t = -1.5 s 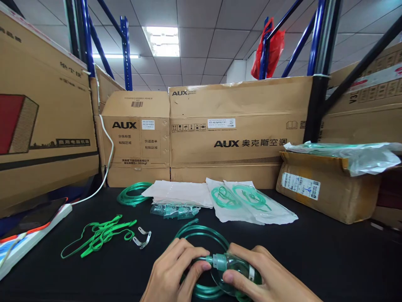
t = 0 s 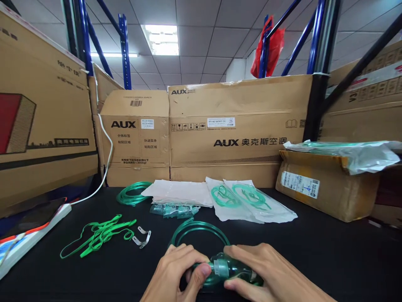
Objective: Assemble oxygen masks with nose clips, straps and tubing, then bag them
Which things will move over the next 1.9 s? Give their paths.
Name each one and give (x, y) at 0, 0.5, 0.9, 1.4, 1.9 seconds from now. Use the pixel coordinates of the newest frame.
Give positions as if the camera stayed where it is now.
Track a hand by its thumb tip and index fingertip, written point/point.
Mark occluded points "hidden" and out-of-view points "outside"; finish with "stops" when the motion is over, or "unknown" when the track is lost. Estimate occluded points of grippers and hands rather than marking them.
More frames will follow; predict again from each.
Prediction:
clear green oxygen mask: (232, 268) (232, 275) (232, 278) (232, 275) (233, 273)
left hand: (209, 265)/(209, 273) (210, 269)/(208, 281) (205, 268)/(209, 275) (202, 263)/(209, 264) (206, 266)/(216, 255)
right hand: (226, 281)/(222, 264) (222, 295)/(223, 270) (221, 295)/(225, 281) (218, 271)/(226, 287) (219, 266)/(227, 284)

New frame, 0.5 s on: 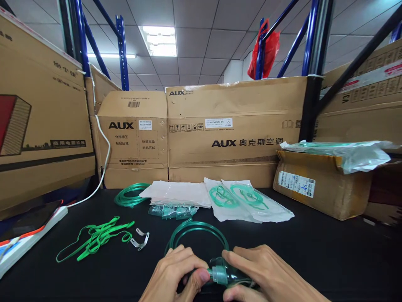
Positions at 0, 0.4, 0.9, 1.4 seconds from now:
left hand: (208, 269)/(206, 282) (204, 269)/(207, 276) (200, 264)/(207, 265) (205, 266)/(214, 255)
right hand: (221, 295)/(221, 270) (220, 296)/(223, 281) (216, 271)/(224, 287) (217, 266)/(225, 284)

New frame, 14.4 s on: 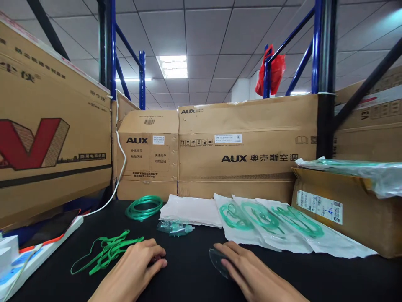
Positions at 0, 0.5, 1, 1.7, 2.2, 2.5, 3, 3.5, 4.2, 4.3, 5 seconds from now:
clear green oxygen mask: (220, 263) hidden hidden (234, 277) (235, 273) (239, 268) (236, 263) (234, 240) (228, 247) (227, 250) (226, 256)
metal nose clip: hidden (165, 264) (217, 234) (226, 264) (225, 260) (226, 256) (219, 251) (223, 225) (232, 244) (230, 246) (225, 247)
left hand: (163, 256)/(167, 261) (157, 255)/(174, 252) (211, 225)/(218, 230) (222, 254)/(236, 257) (201, 253)/(231, 257) (219, 256)/(232, 258) (224, 258)/(237, 240) (222, 231)/(220, 233) (227, 245)/(229, 246) (229, 251)/(227, 252) (229, 251)/(222, 258)

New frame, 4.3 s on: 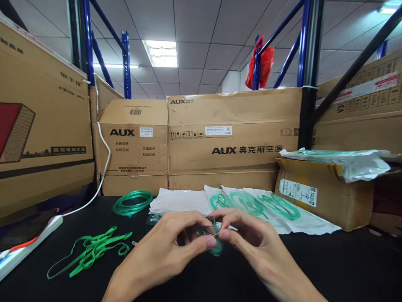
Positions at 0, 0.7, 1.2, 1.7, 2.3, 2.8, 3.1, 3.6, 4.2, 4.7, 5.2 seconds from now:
clear green oxygen mask: (214, 237) (213, 244) (213, 252) (214, 261) (213, 246) (218, 245) (220, 243) (221, 238) (221, 231) (220, 234) (220, 236)
metal nose clip: (217, 234) (212, 235) (215, 242) (219, 248) (215, 234) (215, 234) (216, 232) (216, 229) (219, 226) (219, 231) (220, 234)
left hand: (217, 238)/(214, 239) (216, 239)/(209, 246) (214, 238)/(212, 251) (222, 248)/(217, 260) (213, 230)/(207, 239) (216, 231)/(212, 244) (214, 230)/(213, 238) (212, 226)/(217, 230) (213, 224)/(219, 229) (212, 226)/(221, 228) (214, 226)/(223, 227)
right hand: (219, 226)/(223, 238) (212, 227)/(210, 223) (216, 239)/(216, 251) (218, 244)/(220, 257) (213, 239)/(214, 243) (213, 234)/(215, 239) (217, 227)/(219, 240) (216, 226)/(219, 231) (220, 227)/(221, 233) (218, 233)/(224, 242) (218, 237)/(224, 246)

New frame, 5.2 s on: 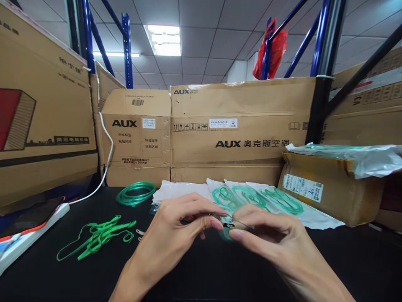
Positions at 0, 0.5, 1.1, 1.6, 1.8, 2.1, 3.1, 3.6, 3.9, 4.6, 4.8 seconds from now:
clear green oxygen mask: (227, 227) (229, 228) (226, 231) (222, 231) (221, 228) (219, 229) (229, 249) (233, 246) (236, 242) (229, 238) (228, 237)
metal nose clip: (228, 225) (230, 226) (226, 237) (223, 237) (222, 232) (221, 235) hidden hidden hidden hidden hidden
left hand: (221, 217)/(230, 219) (225, 226)/(233, 219) (223, 240)/(228, 239) (216, 237)/(222, 239) (215, 230)/(220, 233) (216, 230)/(218, 232) (226, 245)/(230, 262) (253, 249)/(231, 244) (235, 243)/(231, 250) (227, 243)/(230, 232) (222, 238)/(231, 233)
right hand: (226, 228)/(232, 237) (229, 225)/(231, 229) (225, 235)/(232, 242) (224, 236)/(229, 246) (225, 234)/(225, 241) (223, 235)/(221, 242) (241, 247)/(229, 268) (252, 257)/(237, 267) (236, 243)/(232, 258) (229, 254)/(224, 220) (231, 248)/(227, 218)

